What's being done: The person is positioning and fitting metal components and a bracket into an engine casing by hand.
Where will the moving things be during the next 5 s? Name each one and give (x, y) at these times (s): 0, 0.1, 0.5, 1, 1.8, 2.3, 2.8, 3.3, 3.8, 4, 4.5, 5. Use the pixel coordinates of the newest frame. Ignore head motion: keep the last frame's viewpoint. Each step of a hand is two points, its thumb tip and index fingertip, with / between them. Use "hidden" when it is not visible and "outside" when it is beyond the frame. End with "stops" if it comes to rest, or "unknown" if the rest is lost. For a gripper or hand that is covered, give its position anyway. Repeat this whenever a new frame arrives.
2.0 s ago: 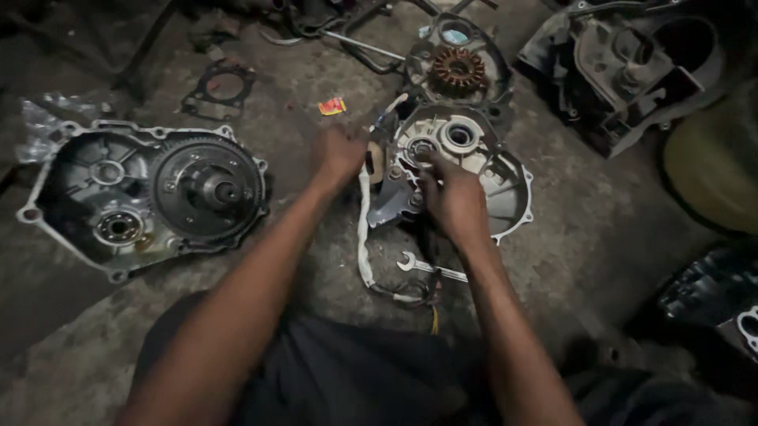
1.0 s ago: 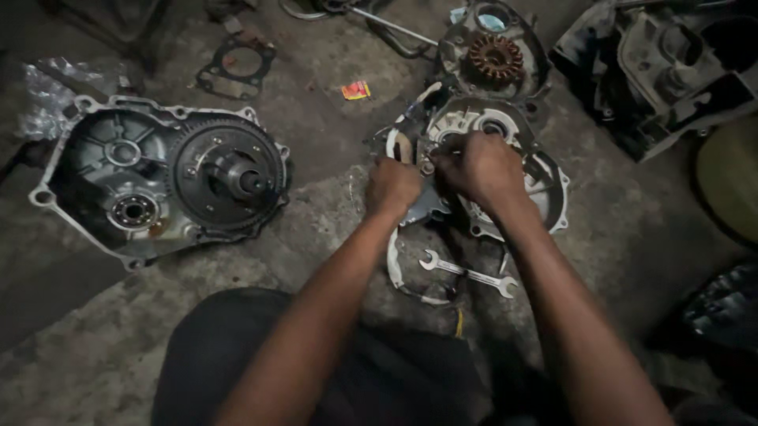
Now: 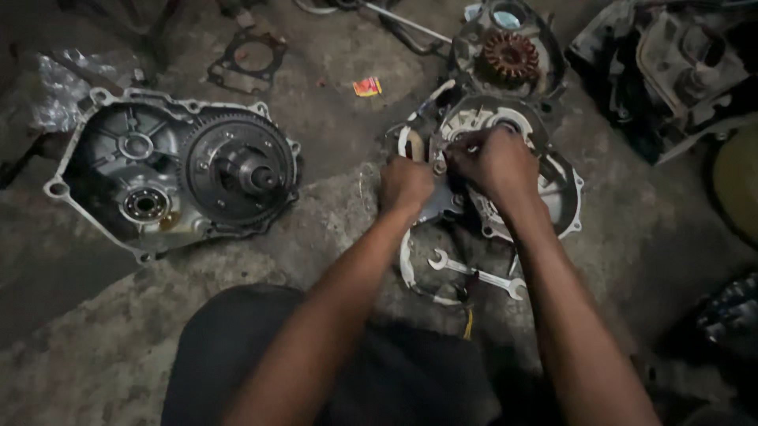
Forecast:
silver engine casing half with bracket: (506, 170) (506, 171) (503, 172) (505, 170) (506, 172) (503, 173) (501, 171) (525, 177) stops
left hand: (417, 166)/(406, 168) (418, 167)/(408, 168) (415, 168)/(409, 169) (417, 166)/(409, 170) (418, 169)/(405, 168) (419, 166)/(404, 168) (420, 168)/(408, 170) (443, 193)/(416, 185) (452, 193)/(433, 187) (453, 198)/(433, 188) (445, 198)/(427, 189) (453, 196)/(435, 191)
right hand: (454, 158)/(461, 149) (457, 165)/(462, 155) (454, 163)/(463, 154) (457, 163)/(464, 154) (458, 169)/(462, 160) (454, 168)/(461, 160) (453, 167)/(459, 161) (481, 184)/(482, 178) (472, 179)/(485, 172) (478, 178)/(495, 183) (462, 168)/(493, 171) (471, 181)/(489, 188)

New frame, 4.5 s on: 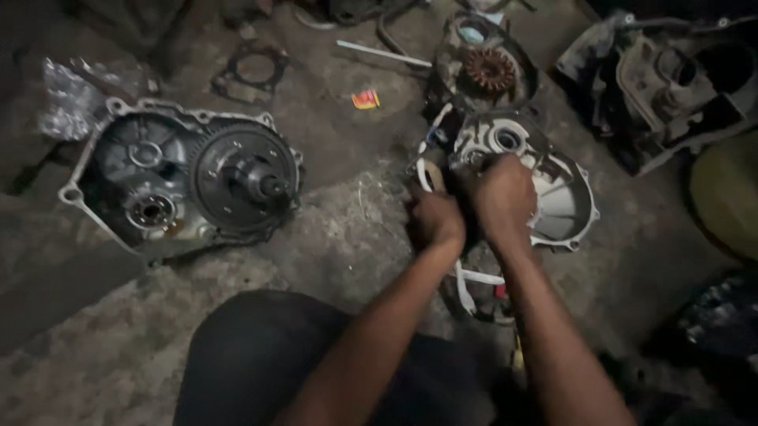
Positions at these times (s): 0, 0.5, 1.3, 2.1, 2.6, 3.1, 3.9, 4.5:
right hand: (465, 168)/(493, 171) (473, 181)/(490, 187) (475, 173)/(494, 172) (477, 164)/(495, 165) (475, 176)/(493, 170) (478, 176)/(486, 172) (478, 179)/(497, 175) (473, 177)/(484, 172)

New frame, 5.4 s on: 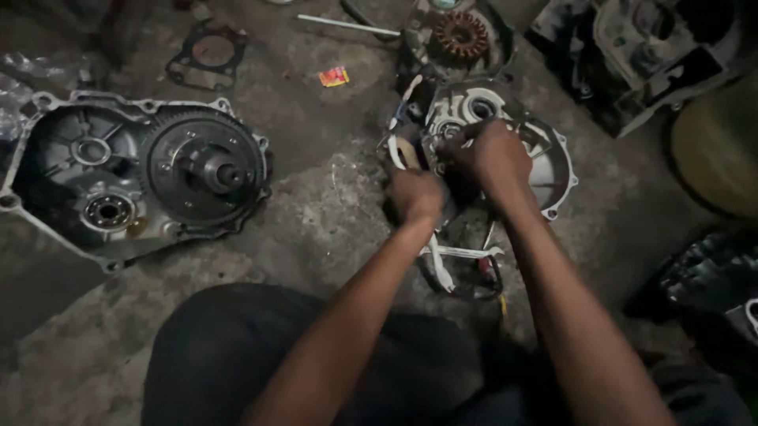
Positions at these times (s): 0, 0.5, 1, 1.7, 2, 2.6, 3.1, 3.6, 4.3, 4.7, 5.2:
right hand: (444, 153)/(461, 152) (462, 138)/(483, 136) (469, 156)/(468, 140) (450, 154)/(460, 148) (450, 155)/(463, 144) (456, 158)/(463, 155) (459, 147)/(470, 144) (455, 155)/(466, 154) (453, 155)/(467, 148) (449, 151)/(468, 149) (445, 160)/(459, 155)

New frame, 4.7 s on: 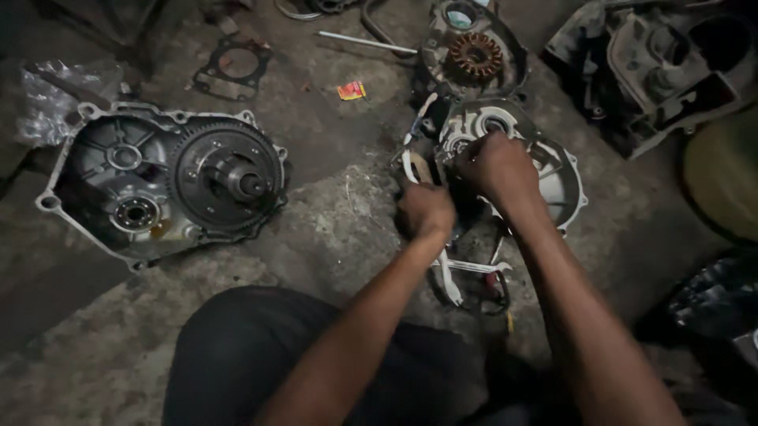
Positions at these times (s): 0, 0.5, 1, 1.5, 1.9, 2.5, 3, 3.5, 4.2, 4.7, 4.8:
left hand: (428, 185)/(421, 186) (427, 185)/(420, 188) (429, 183)/(418, 179) (433, 185)/(416, 176) (433, 184)/(420, 180) (439, 186)/(420, 180) (426, 172)/(426, 186) (438, 188)/(436, 191) (434, 184)/(425, 181) stops
right hand: (458, 164)/(477, 162) (455, 172)/(468, 168) (461, 155)/(480, 159) (456, 154)/(472, 156) (456, 169)/(479, 164) (454, 174)/(467, 172) (450, 169)/(462, 168) (467, 167)/(471, 167) (456, 169)/(464, 171) (459, 157)/(467, 167) (469, 159)/(474, 161)

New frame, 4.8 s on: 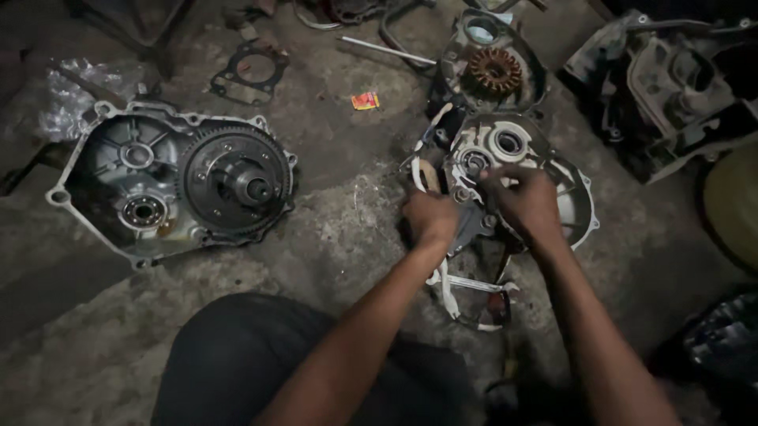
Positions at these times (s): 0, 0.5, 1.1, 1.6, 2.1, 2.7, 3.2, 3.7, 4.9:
silver engine casing half with bracket: (516, 187) (518, 189) (534, 188) (530, 183) (532, 188) (521, 187) stops
flat metal hacksaw blade piece: hidden hidden (497, 138) (472, 148) (449, 193) (473, 150) (465, 151) (531, 110) (482, 100)
left hand: (439, 193)/(434, 192) (446, 197)/(437, 198) (446, 160)/(431, 160) (455, 155)/(441, 157) (395, 160)/(391, 162) (427, 165)/(426, 159) (446, 161)/(446, 150) (427, 152)/(431, 149) (453, 121)/(451, 114)
right hand: (482, 175)/(488, 177) (481, 166)/(488, 160) (480, 161)/(490, 149) (458, 162)/(474, 161) (456, 226)/(444, 214) (451, 169)/(456, 157) (452, 162)/(461, 160) (496, 122)/(500, 122) (511, 102)/(515, 72)

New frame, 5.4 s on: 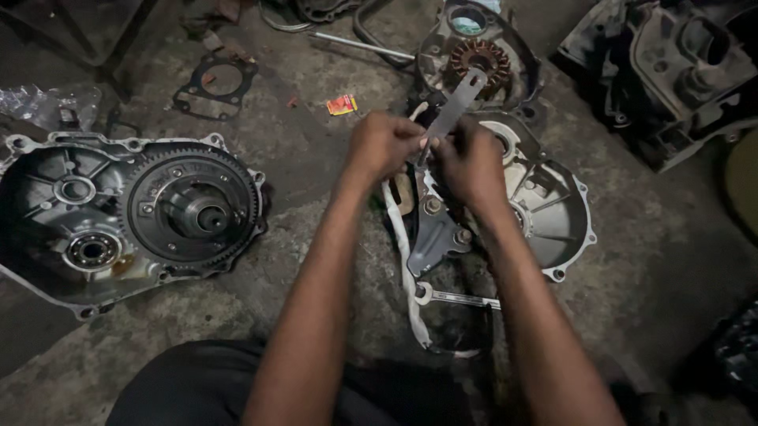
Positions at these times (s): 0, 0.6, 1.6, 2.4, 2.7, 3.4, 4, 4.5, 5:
flat metal hacksaw blade piece: (455, 106) (445, 109) (428, 113) (423, 116) (390, 119) (388, 137) (395, 120) (393, 132) (392, 135)
left hand: (424, 145)/(420, 136) (420, 150)/(417, 140) (417, 157)/(418, 152) (415, 161)/(412, 155) (400, 148)/(398, 160) (394, 157)/(399, 161) (405, 164)/(398, 164) (407, 167)/(403, 168) (402, 170)/(398, 170)
right hand: (436, 141)/(452, 139) (430, 147)/(433, 139) (430, 153)/(434, 143) (427, 160)/(427, 159) (434, 165)/(434, 160) (435, 175)/(440, 178) (436, 169)/(436, 173) stops

